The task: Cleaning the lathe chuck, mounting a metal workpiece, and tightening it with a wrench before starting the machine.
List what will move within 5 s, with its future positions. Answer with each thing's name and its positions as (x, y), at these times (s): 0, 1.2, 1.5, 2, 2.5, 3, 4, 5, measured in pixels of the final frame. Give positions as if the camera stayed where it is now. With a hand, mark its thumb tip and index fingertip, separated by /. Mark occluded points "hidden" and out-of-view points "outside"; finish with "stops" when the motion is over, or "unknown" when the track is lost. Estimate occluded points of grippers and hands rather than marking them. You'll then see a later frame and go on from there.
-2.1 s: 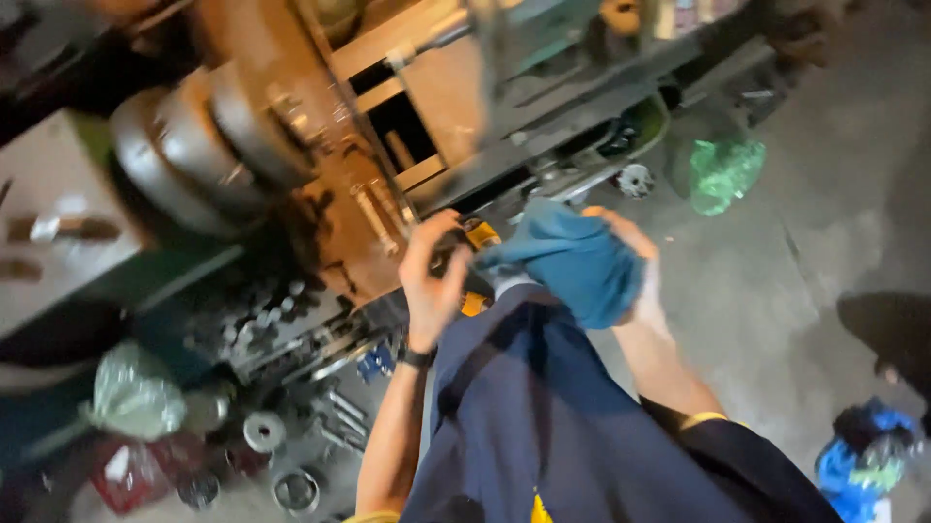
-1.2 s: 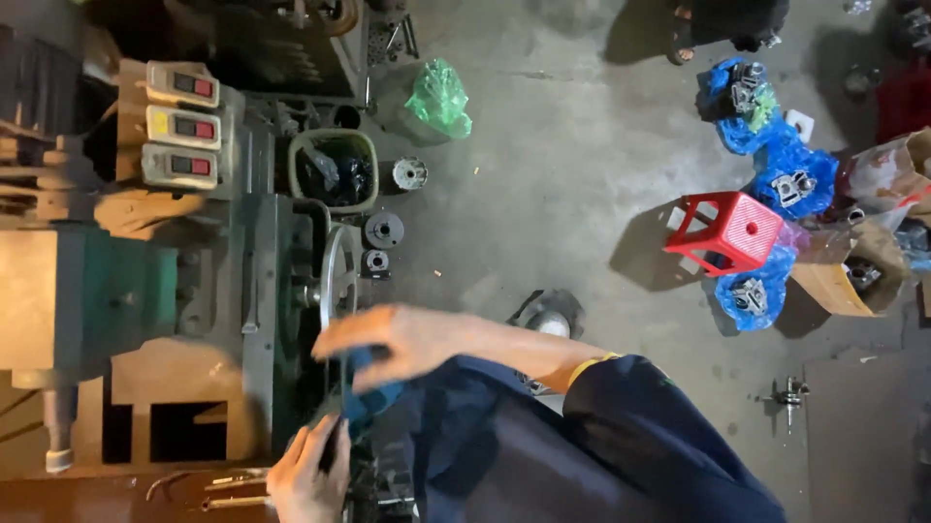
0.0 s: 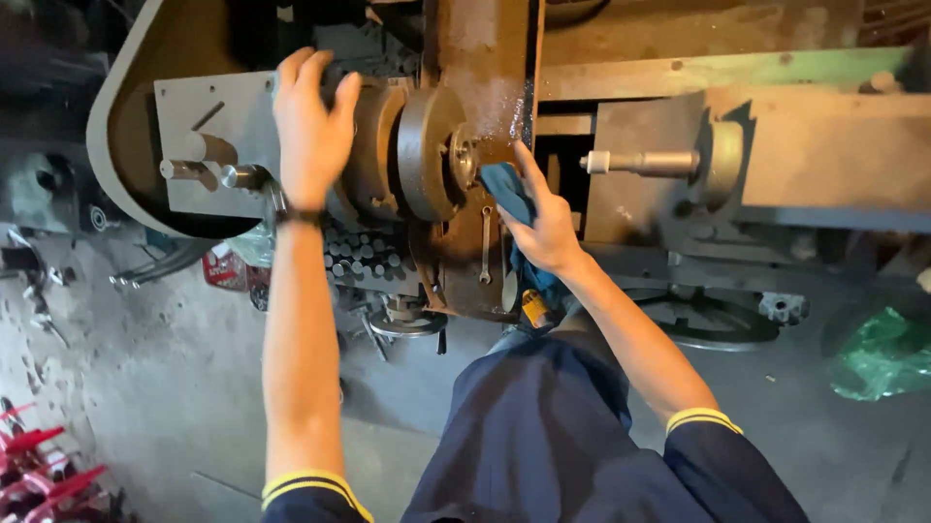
blue cloth: (516, 218) (509, 217) (523, 219) (508, 221) (511, 234) (367, 416) (320, 327) (340, 266)
short steel pin: (242, 177) (242, 177) (242, 177) (242, 177) (242, 177) hidden hidden (588, 312)
left hand: (349, 76)/(329, 60) (329, 76)/(316, 56) (350, 67)/(349, 80) (368, 232)/(341, 221) (447, 308)/(445, 291) (368, 416)/(368, 360) (280, 370)/(280, 344) (320, 257)/(293, 246)
right hand: (504, 205)/(520, 140) (489, 174)/(482, 141) (500, 187)/(506, 124) (483, 184)/(476, 143) (482, 175)/(481, 143) (285, 473)/(289, 451) (301, 367)/(307, 347) (587, 323)/(589, 321)

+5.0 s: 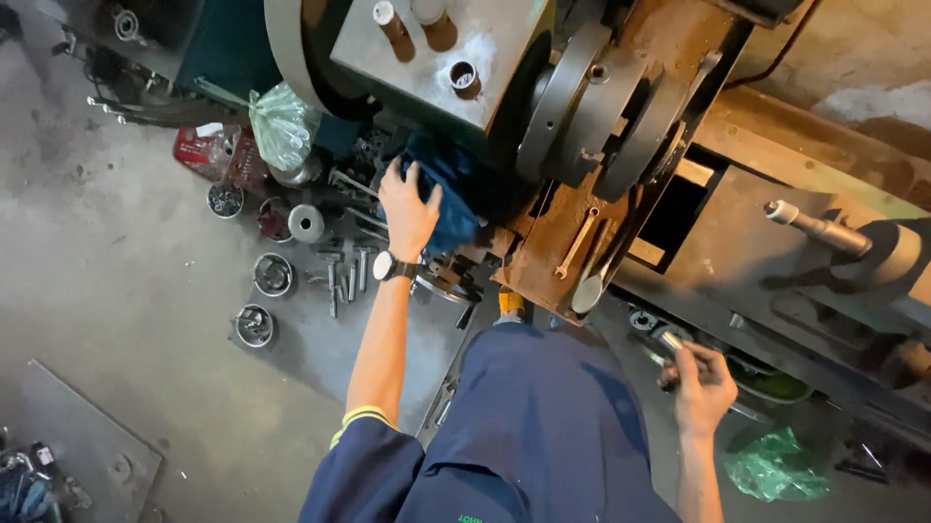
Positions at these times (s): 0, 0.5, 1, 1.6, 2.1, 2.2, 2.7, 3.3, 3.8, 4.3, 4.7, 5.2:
short steel pin: (672, 341) (682, 345) (663, 285) (699, 239) (680, 158) (675, 159) (672, 154) (671, 154) (668, 157) (652, 165) (684, 152) (671, 157)
small needle bearing: (464, 76) (455, 76) (626, 270) (675, 236) (653, 155) (650, 154) (646, 152) (645, 152) (644, 155) hidden hidden hidden
round lathe chuck: (582, 109) (582, 109) (582, 109) (582, 109) (584, 83) (581, 84) (576, 85) (583, 83) (577, 87) (572, 91) (568, 92) (582, 88)
left hand: (437, 186)/(416, 163) (479, 83)/(452, 63) (646, 284)/(649, 253) (691, 200)/(694, 184) (624, 61)/(619, 27) (622, 61)/(615, 29) (613, 65)/(606, 32) (620, 66)/(618, 34) (614, 68)/(613, 35) (611, 71)/(605, 36) (600, 73)/(603, 32) (601, 71)/(610, 25)
right hand: (683, 351)/(682, 350) (694, 362)/(697, 334) (665, 296)/(677, 274) (702, 247)/(711, 228) (684, 157)/(701, 141) (681, 160)/(694, 143) (679, 160)/(689, 142) (674, 164)/(688, 145) (669, 161)/(687, 140) (717, 83)/(669, 91) (753, 55)/(683, 66) (719, 110)/(701, 102)

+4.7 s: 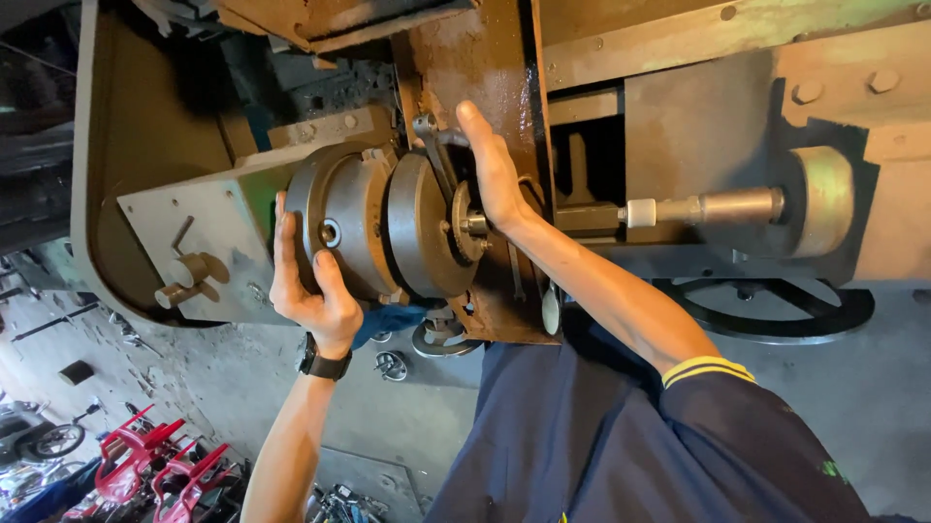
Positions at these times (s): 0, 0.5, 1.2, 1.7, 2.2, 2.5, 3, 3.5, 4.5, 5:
short steel pin: (477, 224) (488, 209) (488, 209) (488, 209) hidden hidden hidden hidden (383, 318) (220, 295)
round lathe chuck: (343, 225) (345, 225) (355, 243) (355, 236) (345, 237) stops
crankshaft half with connecting rod: (426, 225) (426, 225) (425, 246) (428, 245) (452, 231) (463, 225) hidden hidden (439, 228) (439, 228)
metal spoon: (551, 305) (551, 305) (536, 299) (545, 302) (492, 397) (460, 327) (456, 319) (453, 321) (547, 264) hidden
left hand: (316, 251)/(285, 216) (313, 252)/(271, 228) (313, 260)/(273, 240) (307, 240)/(288, 206) (395, 270)/(395, 266) (483, 198)/(489, 180) (493, 210)/(493, 190) (523, 211)/(490, 184) (394, 357)/(360, 331) (223, 349)/(177, 360)
right hand: (450, 98)/(428, 106) (499, 126)/(486, 113) (526, 330)/(547, 309) (540, 341)/(549, 331) (502, 440)/(479, 416) (453, 352)/(445, 343) (450, 344)/(438, 339) (445, 340)/(434, 328) (548, 311)/(551, 288) (363, 315)/(363, 288)

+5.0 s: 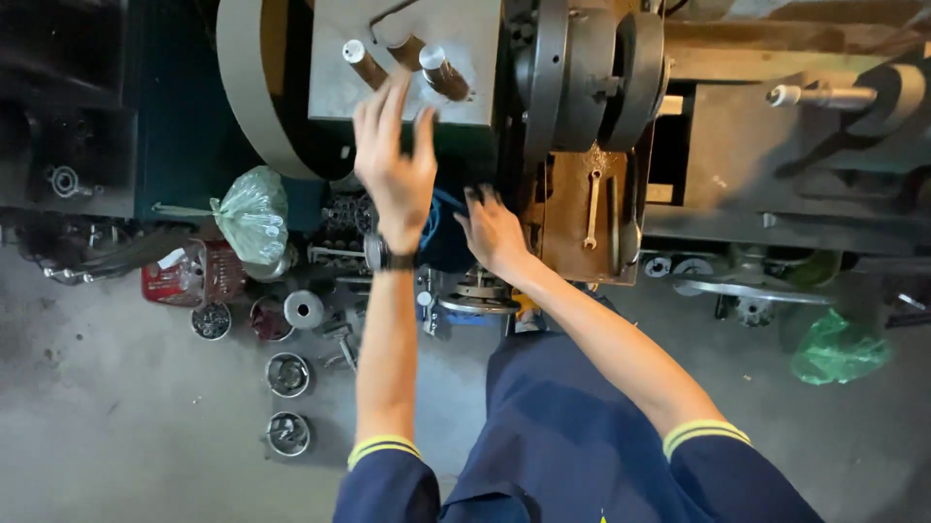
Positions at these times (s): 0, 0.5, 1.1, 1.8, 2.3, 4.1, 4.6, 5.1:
thin metal scraper: hidden hidden hidden outside outside hidden (718, 175) (697, 132)
left hand: (431, 106)/(407, 77) (436, 220)/(425, 198) (686, 284)/(692, 262) (813, 322)/(812, 297) (780, 336)/(776, 317) (677, 279)/(674, 268) (597, 227)/(596, 217) (494, 201)/(491, 185)
right hand: (457, 215)/(467, 187) (454, 203)/(465, 204) outside outside outside (673, 221)/(648, 232) (720, 153)/(722, 156) (699, 134)/(693, 135)

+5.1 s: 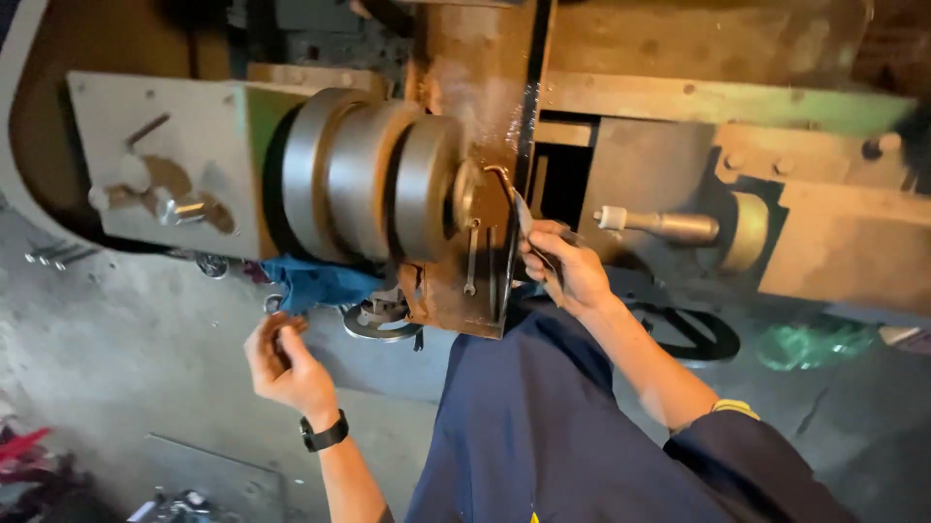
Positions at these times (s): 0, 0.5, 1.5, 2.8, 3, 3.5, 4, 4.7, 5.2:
thin metal scraper: (529, 230) (528, 225) (490, 194) (485, 205) (479, 207) (473, 212) (473, 226) (469, 226) (478, 217)
left hand: (283, 327)/(272, 318) (182, 274)/(174, 259) (168, 221)/(133, 208) (200, 213)/(121, 176) (199, 212)/(122, 175) (197, 212)/(117, 191) (218, 202)/(125, 190) (207, 209)/(129, 190) (218, 203)/(133, 184)
right hand: (528, 234)/(528, 230) (521, 225)/(519, 218) (487, 195)/(480, 184) (478, 222)/(435, 193) (474, 226)/(435, 199) (472, 232)/(453, 214) (479, 231)/(446, 203) (478, 227)/(454, 212) (486, 219)/(454, 192)

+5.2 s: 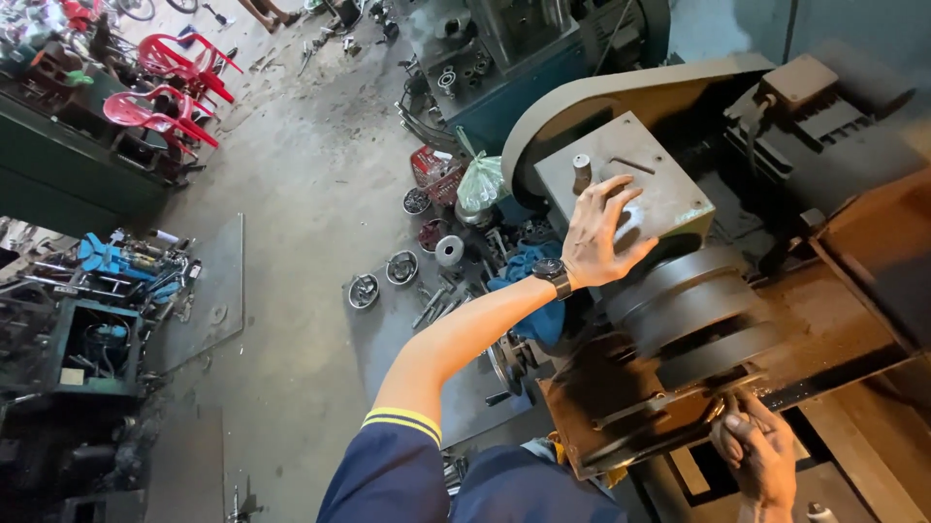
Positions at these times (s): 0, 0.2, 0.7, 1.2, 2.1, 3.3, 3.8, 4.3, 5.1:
thin metal scraper: (720, 410) (720, 408) (723, 407) (725, 406) (728, 403) outside outside outside (629, 409)
left hand: (653, 239)/(639, 191) (655, 240)/(641, 192) (655, 241)/(641, 193) (662, 239)/(649, 193) (670, 231)/(671, 195) (634, 214)/(629, 194) (665, 241)/(656, 232) (671, 277)/(681, 252) (763, 282)/(772, 265)
right hand: (728, 418)/(722, 380) (731, 421)/(721, 387) (731, 419)/(719, 382) (727, 416)/(723, 405) (720, 413)/(715, 372) outside outside outside (622, 429)/(618, 430)

